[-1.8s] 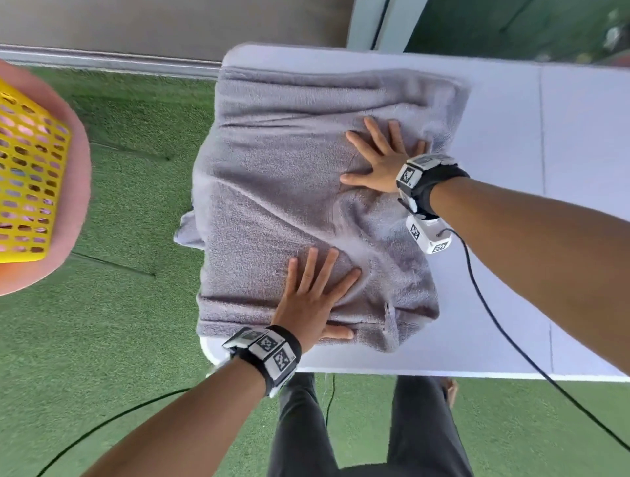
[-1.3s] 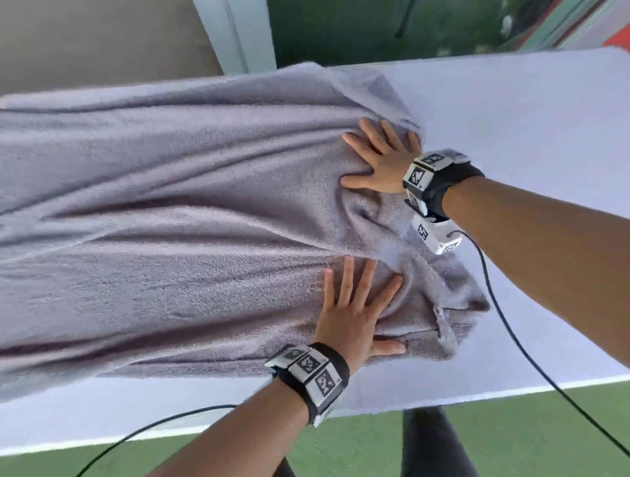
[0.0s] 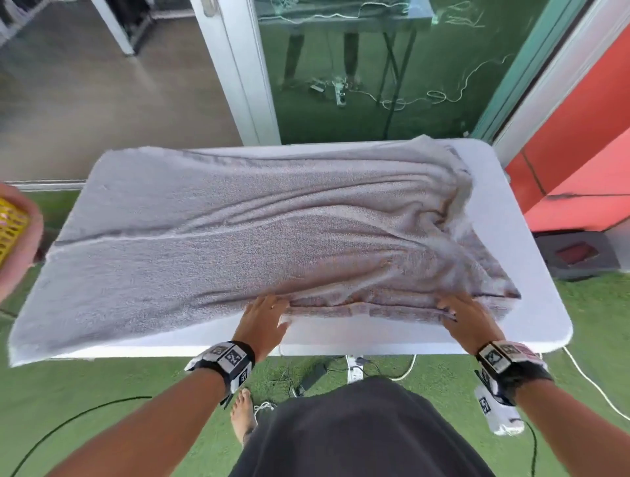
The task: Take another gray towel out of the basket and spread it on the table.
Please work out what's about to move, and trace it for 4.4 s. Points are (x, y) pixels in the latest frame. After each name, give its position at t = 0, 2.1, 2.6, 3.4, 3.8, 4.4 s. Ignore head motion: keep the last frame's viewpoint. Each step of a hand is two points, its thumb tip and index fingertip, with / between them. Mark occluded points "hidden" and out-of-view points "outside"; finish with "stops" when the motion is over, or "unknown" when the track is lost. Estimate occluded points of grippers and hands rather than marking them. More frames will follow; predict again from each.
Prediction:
gray towel: (261, 241) (254, 247) (175, 227) stops
left hand: (290, 318)/(288, 299) (74, 386)/(98, 375) unknown
right hand: (440, 317)/(437, 306) (200, 371)/(198, 371) unknown

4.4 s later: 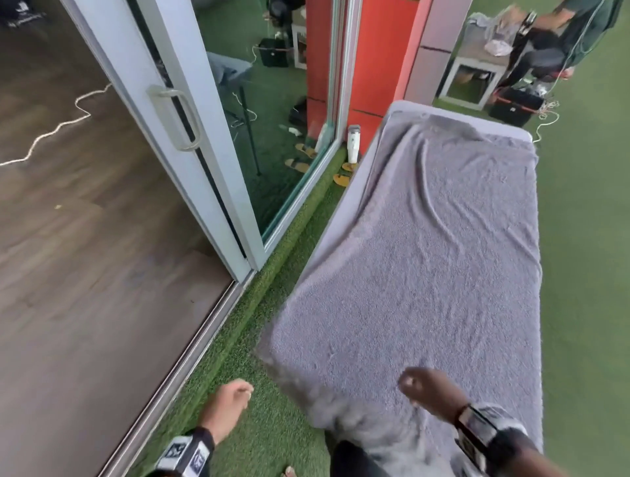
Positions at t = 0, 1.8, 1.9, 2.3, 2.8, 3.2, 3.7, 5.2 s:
gray towel: (433, 270) (411, 262) (405, 259) (409, 260) (421, 257) stops

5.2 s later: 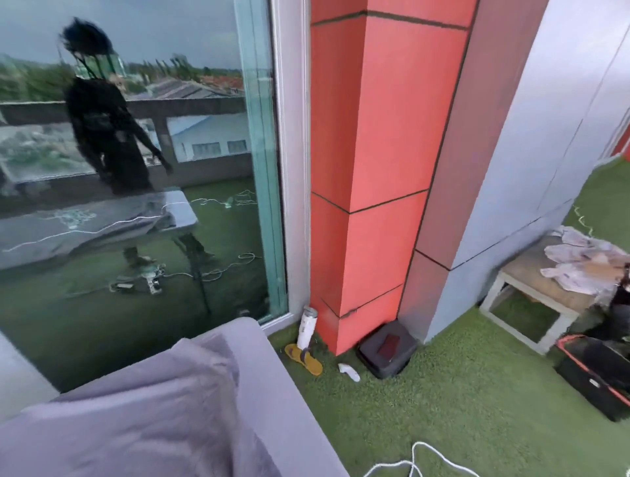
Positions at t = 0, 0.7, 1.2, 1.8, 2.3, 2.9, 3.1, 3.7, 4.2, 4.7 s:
gray towel: (138, 428) (138, 428) (138, 428) (124, 430) (137, 408) (139, 399) (139, 403) (130, 405) (131, 408) (149, 392)

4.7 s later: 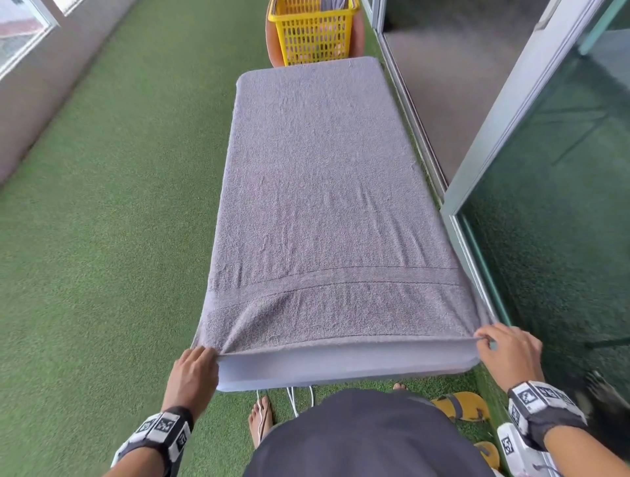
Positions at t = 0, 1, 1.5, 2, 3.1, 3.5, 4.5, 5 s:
gray towel: (325, 187) (325, 195) (325, 201) (325, 194) (327, 196) (325, 192) stops
left hand: (212, 359)/(216, 365) (229, 388)/(232, 376) (217, 364)/(226, 363) (231, 377)/(235, 361) (221, 349)/(223, 351) (234, 369)/(236, 350) (236, 329)/(242, 330) (235, 336)/(239, 320)
right hand: (483, 338)/(476, 342) (473, 361)/(464, 347) (476, 340)/(471, 351) (466, 361)/(456, 345) (463, 330)/(462, 340) (461, 348)/(450, 334) (452, 315)/(444, 309) (450, 316)/(438, 300)

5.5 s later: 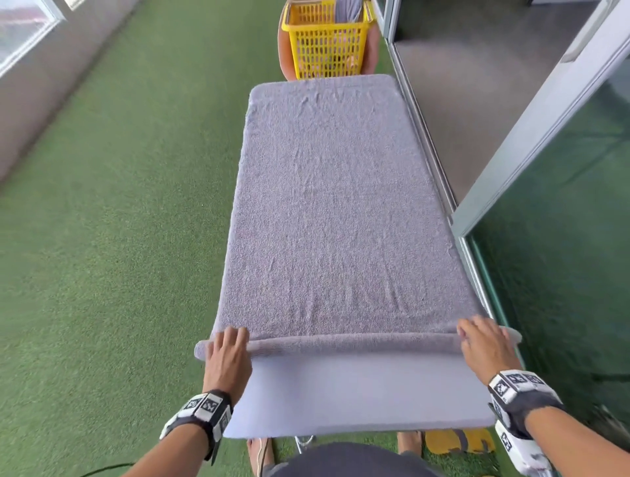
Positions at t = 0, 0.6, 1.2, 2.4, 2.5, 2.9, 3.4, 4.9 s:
gray towel: (337, 211) (338, 208) (338, 204) (342, 237) (343, 239) (344, 241) (344, 243) (345, 237)
left hand: (243, 357)/(246, 347) (244, 344)/(251, 332) (246, 355)/(252, 349) (259, 428)/(258, 398) (258, 409)/(257, 399) (255, 412)/(258, 405) (255, 423)/(257, 401) (262, 381)/(264, 367)
right hand: (469, 358)/(459, 346) (461, 326)/(450, 318) (448, 341)/(445, 342) (471, 415)/(462, 390) (462, 407)/(460, 396) (472, 422)/(460, 398) (467, 424)/(458, 398) (453, 370)/(445, 356)

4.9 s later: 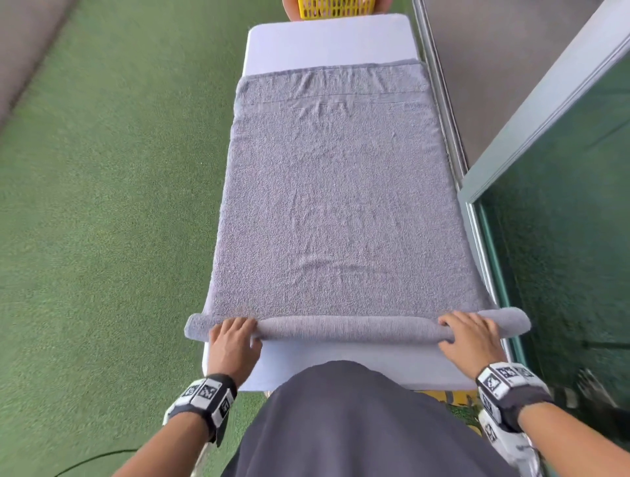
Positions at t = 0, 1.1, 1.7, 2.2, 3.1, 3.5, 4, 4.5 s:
gray towel: (343, 202) (342, 211) (342, 203) (341, 208) (343, 223) (342, 230) (342, 240) (343, 244)
left hand: (254, 342)/(256, 329) (248, 325)/(253, 315) (256, 306)/(253, 285) (252, 311)/(254, 282) (265, 308)/(267, 298) (270, 338)/(268, 319) (254, 341)/(264, 318) (253, 312)/(260, 312)
right hand: (443, 339)/(437, 324) (437, 319)/(427, 307) (431, 294)/(427, 276) (429, 296)/(429, 269) (428, 309)/(421, 290) (427, 334)/(418, 311) (433, 353)/(424, 318) (429, 308)/(423, 303)

